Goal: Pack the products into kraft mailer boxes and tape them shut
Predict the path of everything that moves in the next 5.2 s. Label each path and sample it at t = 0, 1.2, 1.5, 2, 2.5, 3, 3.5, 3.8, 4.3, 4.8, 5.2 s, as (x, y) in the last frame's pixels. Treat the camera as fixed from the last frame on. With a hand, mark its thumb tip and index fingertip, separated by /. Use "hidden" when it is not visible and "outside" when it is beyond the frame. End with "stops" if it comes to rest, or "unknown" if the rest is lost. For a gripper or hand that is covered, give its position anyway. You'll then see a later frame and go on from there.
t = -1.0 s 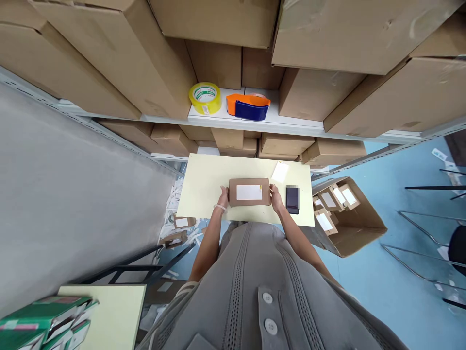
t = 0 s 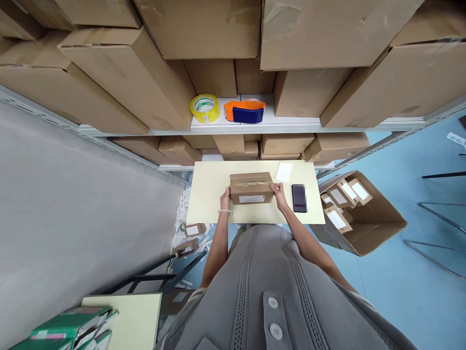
white shipping label: (284, 172) (284, 172) (284, 172) (284, 172) (284, 172) (284, 172) (284, 172) (284, 169) (286, 168) (287, 176) (286, 198)
strip of white labels: hidden hidden hidden hidden hidden hidden hidden hidden (281, 176) (285, 168) (285, 173)
left hand: (227, 186)/(232, 186) (236, 186)/(227, 180) (236, 187)/(228, 181) (235, 186)/(228, 180) (235, 187)/(228, 181) (231, 182)/(227, 177) (231, 182)/(227, 177) (232, 181)/(227, 178) (232, 179)/(225, 176) (277, 175)/(280, 179) (283, 190)/(284, 192)
right hand: (272, 184)/(276, 189) (268, 182)/(269, 180) (267, 183)/(269, 179) (268, 182)/(269, 179) (268, 183)/(268, 181) (265, 182)/(265, 182) (272, 181)/(272, 179) (283, 181)/(281, 172) (289, 176)/(287, 176) (288, 186)/(286, 188) (295, 185)/(288, 184)

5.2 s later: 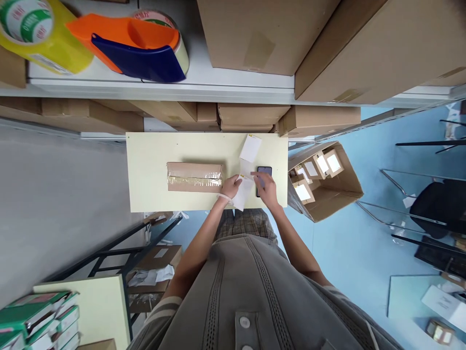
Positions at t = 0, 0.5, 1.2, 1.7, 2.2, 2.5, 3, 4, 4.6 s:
white shipping label: (242, 193) (236, 195) (212, 193) (169, 187) (163, 186) (185, 211) (187, 212) (179, 214) (137, 216)
strip of white labels: (249, 156) (249, 151) (241, 164) (228, 173) stops
left hand: (242, 180)/(244, 181) (236, 183)/(238, 188) (206, 181)/(214, 181) (131, 177)/(161, 162) (176, 220)/(190, 202) (178, 215)/(191, 201) (180, 216)/(194, 201) (172, 221)/(186, 206) (107, 220)/(127, 211)
right hand: (254, 180)/(247, 176) (239, 174)/(238, 179) (233, 177)/(231, 166) (194, 209)/(200, 202) (181, 217)/(191, 210) (184, 219)/(186, 211) (187, 221)/(187, 211) (179, 221)/(177, 216) (156, 234)/(156, 235)

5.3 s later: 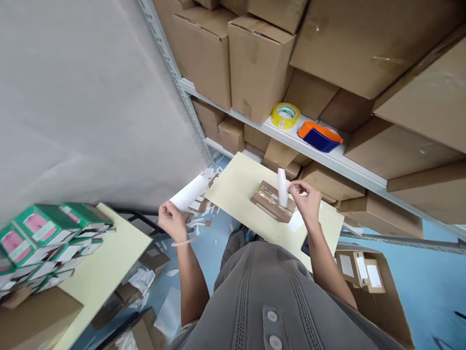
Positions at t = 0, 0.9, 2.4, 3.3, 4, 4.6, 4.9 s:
white shipping label: (189, 193) (175, 208) (273, 208) (274, 202) stops
label backing paper: (282, 188) (206, 176) hidden hidden hidden hidden hidden
left hand: (170, 203)/(175, 206) (164, 208)/(170, 210) (262, 201)/(260, 201) (264, 198)/(263, 199) (263, 198)/(259, 197) (272, 193)/(269, 182) (270, 189)/(269, 188)
right hand: (291, 187)/(287, 187) (210, 184)/(206, 180) (285, 205)/(284, 208) (288, 202)/(286, 205) (289, 203)/(293, 211) (281, 209)/(289, 215) (282, 213)/(287, 215)

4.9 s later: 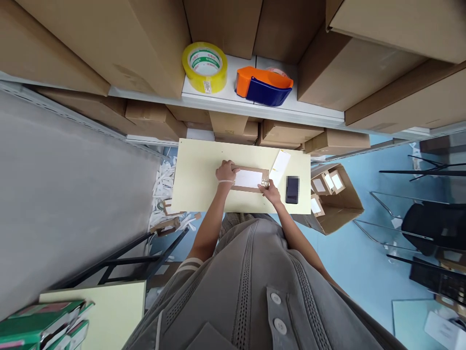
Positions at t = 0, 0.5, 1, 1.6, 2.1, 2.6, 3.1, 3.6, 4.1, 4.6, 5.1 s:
taped kraft mailer box: (248, 179) (246, 179) (237, 182) (316, 201) (367, 237) (401, 221) (385, 220) (373, 218) hidden hidden hidden
white shipping label: (248, 179) (248, 180) (240, 181) (313, 200) (365, 237) (400, 222) (385, 219) (373, 218) hidden hidden hidden
left hand: (237, 169)/(235, 168) (228, 175)/(219, 165) (220, 188)/(215, 181) (301, 209)/(289, 196) (354, 232)/(343, 221) (394, 213)/(386, 202) (408, 239)/(397, 223) (355, 243)/(346, 237) (334, 237)/(321, 217) outside/(182, 345) outside
right hand: (258, 186)/(264, 184) (259, 187)/(265, 183) (255, 187)/(256, 185) (347, 213)/(331, 209) (392, 256)/(373, 250) (423, 244)/(402, 239) unknown

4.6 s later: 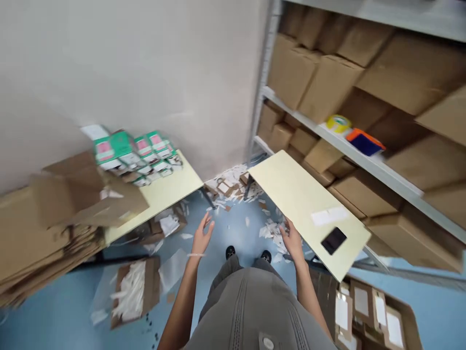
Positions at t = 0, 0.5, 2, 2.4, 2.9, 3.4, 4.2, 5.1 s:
green product box: (158, 144) (158, 144) (162, 150) (197, 158) (270, 197) (294, 192) (297, 194) (289, 188)
left hand: (215, 223)/(210, 213) (169, 221)/(165, 216) (153, 164)/(162, 168) (183, 166)/(190, 165) (256, 194)/(261, 195) (291, 190)/(295, 189) (299, 184)/(302, 180) (295, 188)/(304, 178)
right hand: (281, 228)/(285, 218) (217, 195)/(220, 187) (156, 151)/(161, 139) (187, 154)/(200, 146) (270, 194)/(279, 197) (292, 189)/(303, 189) (294, 197)/(301, 192) (297, 189)/(299, 179)

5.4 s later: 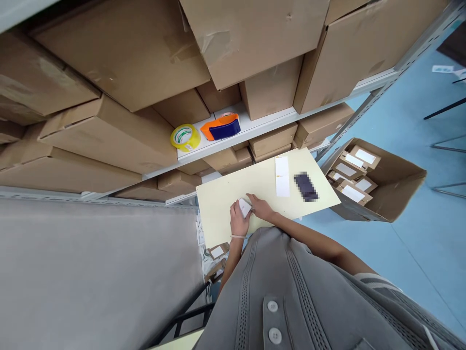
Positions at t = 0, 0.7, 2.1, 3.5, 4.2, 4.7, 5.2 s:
green product box: (245, 208) (252, 198) (255, 202) (254, 201) (243, 197) (237, 194) (231, 197)
pink bottle: hidden hidden (255, 201) (255, 198) (283, 188) (288, 188) (276, 190)
left hand: (249, 213)/(239, 200) (241, 199)/(238, 198) (255, 210)/(254, 197) (260, 208)/(252, 193) (236, 202)/(227, 205) (248, 194)/(240, 183) (259, 190)/(254, 183)
right hand: (253, 212)/(244, 197) (263, 205)/(256, 192) (258, 199)/(254, 187) (257, 205)/(255, 190) (303, 188)/(309, 189) (313, 188)/(313, 191) (310, 190)/(303, 183)

